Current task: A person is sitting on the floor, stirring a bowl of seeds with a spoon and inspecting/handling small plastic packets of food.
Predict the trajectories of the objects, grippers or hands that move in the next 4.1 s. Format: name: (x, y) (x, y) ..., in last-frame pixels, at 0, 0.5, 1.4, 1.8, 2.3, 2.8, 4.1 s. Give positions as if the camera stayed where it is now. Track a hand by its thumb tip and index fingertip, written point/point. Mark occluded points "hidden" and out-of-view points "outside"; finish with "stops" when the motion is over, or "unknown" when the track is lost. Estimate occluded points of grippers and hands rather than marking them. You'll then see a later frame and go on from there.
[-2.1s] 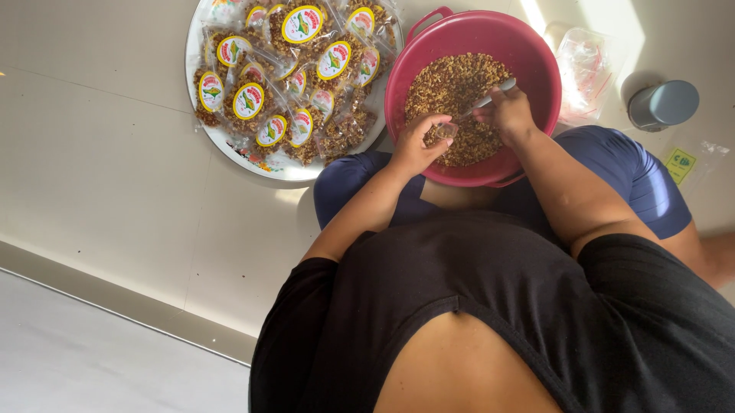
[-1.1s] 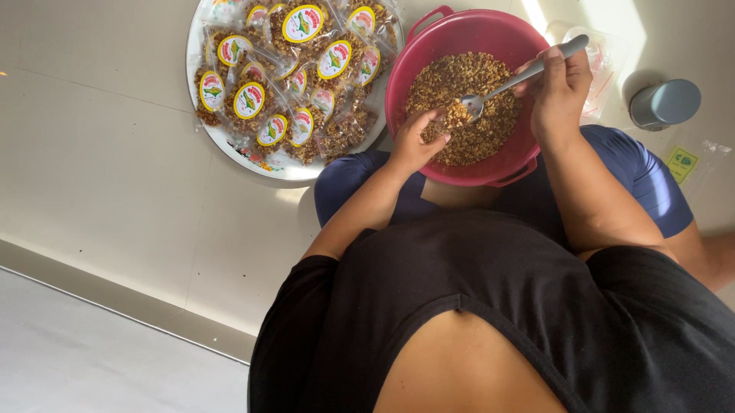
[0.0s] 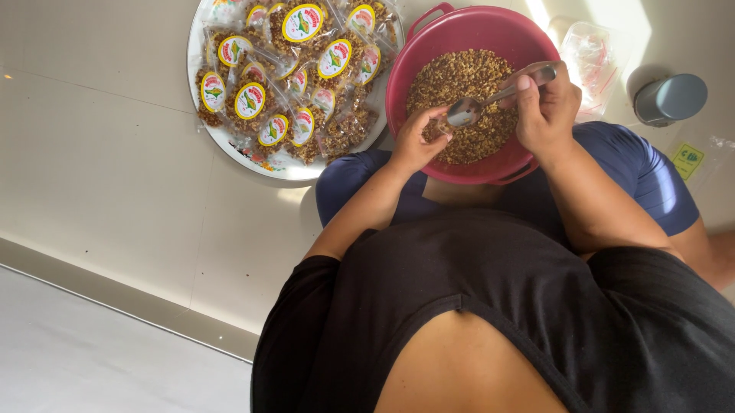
metal spoon: (503, 94) (515, 71) (493, 86) (523, 73) (503, 92) (525, 73) (470, 85)
left hand: (447, 138)/(445, 108) (446, 137)/(434, 101) (443, 135)/(436, 101) (443, 136)/(434, 100) (443, 136)/(431, 97) (444, 138)/(434, 101) (454, 142)/(442, 102)
right hand: (522, 77)/(525, 78) (535, 53)/(537, 54) (524, 65)/(518, 63) (568, 44)/(561, 46) (523, 72)/(525, 77) (534, 59)/(544, 47) (453, 134)/(454, 131)

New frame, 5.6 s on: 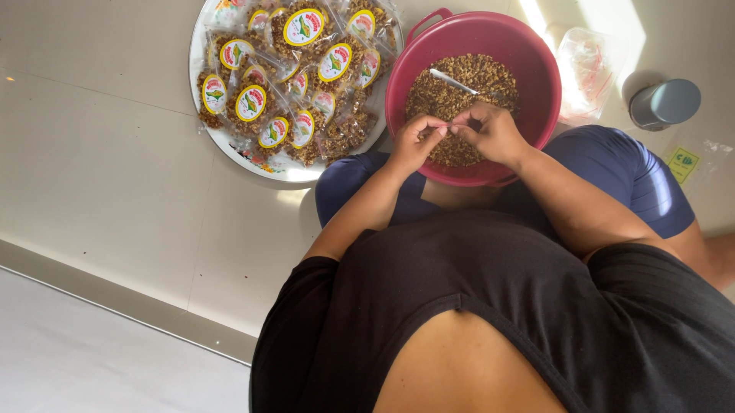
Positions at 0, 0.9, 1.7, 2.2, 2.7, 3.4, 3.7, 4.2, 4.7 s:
small clear bag of seeds: (449, 138) (449, 137) (452, 142) (452, 132) (451, 126) (451, 123) (450, 133) stops
right hand: (455, 131)/(457, 126) (457, 133)/(457, 128) (456, 134)/(458, 130) (466, 123)/(467, 120) (450, 146)/(456, 141) (451, 142)/(461, 143) (458, 122)/(459, 123) (455, 130)/(455, 128) (454, 122)/(460, 126)

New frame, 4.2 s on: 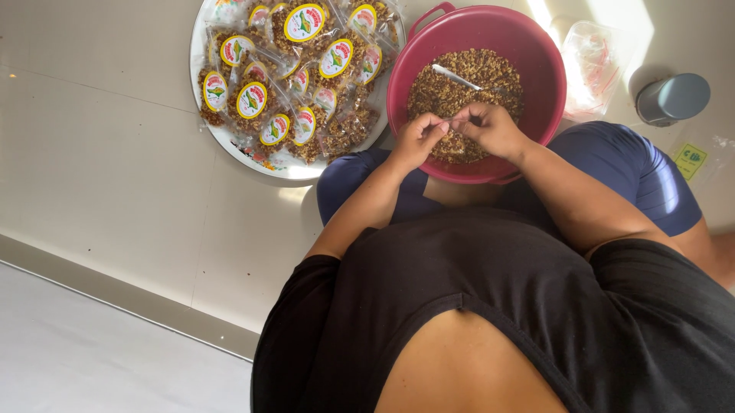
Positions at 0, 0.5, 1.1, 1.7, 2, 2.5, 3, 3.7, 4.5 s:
small clear bag of seeds: (452, 135) (452, 131) (448, 121) (453, 125) (455, 125) (450, 121) (458, 121) (458, 126) (453, 125)
left hand: (448, 129)/(446, 129) (442, 124)/(443, 129) (453, 132)/(448, 136) (450, 137)/(446, 135) (448, 129)/(442, 114) (432, 110)/(447, 117) (451, 125)/(450, 122) stops
right hand: (455, 127)/(455, 126) (455, 119)/(460, 124) (449, 121)/(456, 124) (450, 122)/(456, 120) (470, 96)/(455, 104) (461, 119)/(465, 113) (454, 131)/(459, 119) (468, 101)/(465, 117) (462, 112)/(465, 115)

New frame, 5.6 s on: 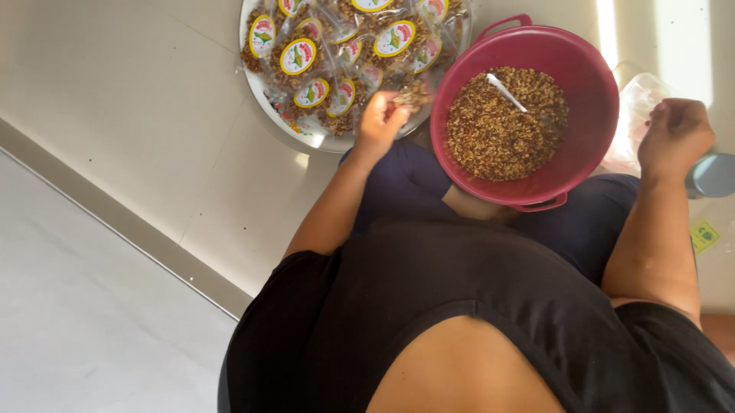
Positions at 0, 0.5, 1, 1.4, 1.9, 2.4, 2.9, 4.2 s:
small clear bag of seeds: (411, 98) (370, 115) hidden hidden hidden hidden hidden hidden
left hand: (404, 112)/(401, 98) (366, 107)/(361, 99) (381, 121)/(377, 107) (387, 121)/(383, 108) (392, 121)/(388, 110) (394, 122)/(391, 114) (393, 124)/(392, 119) (486, 127)/(512, 133)
right hand: (667, 106)/(666, 106) (684, 124)/(690, 120) (622, 116)/(638, 97) (635, 130)/(656, 101) (687, 116)/(678, 112) (649, 114)/(679, 93) (646, 108)/(653, 93) (500, 160)/(512, 138)

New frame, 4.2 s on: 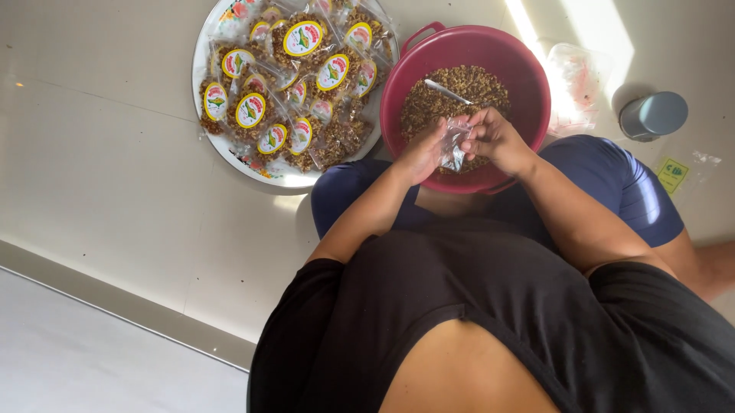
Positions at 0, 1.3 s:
small empty clear plastic bag: (455, 142) (458, 158)
left hand: (441, 117)/(467, 117) (449, 143)/(461, 126)
right hand: (464, 144)/(469, 121) (465, 159)/(460, 101)

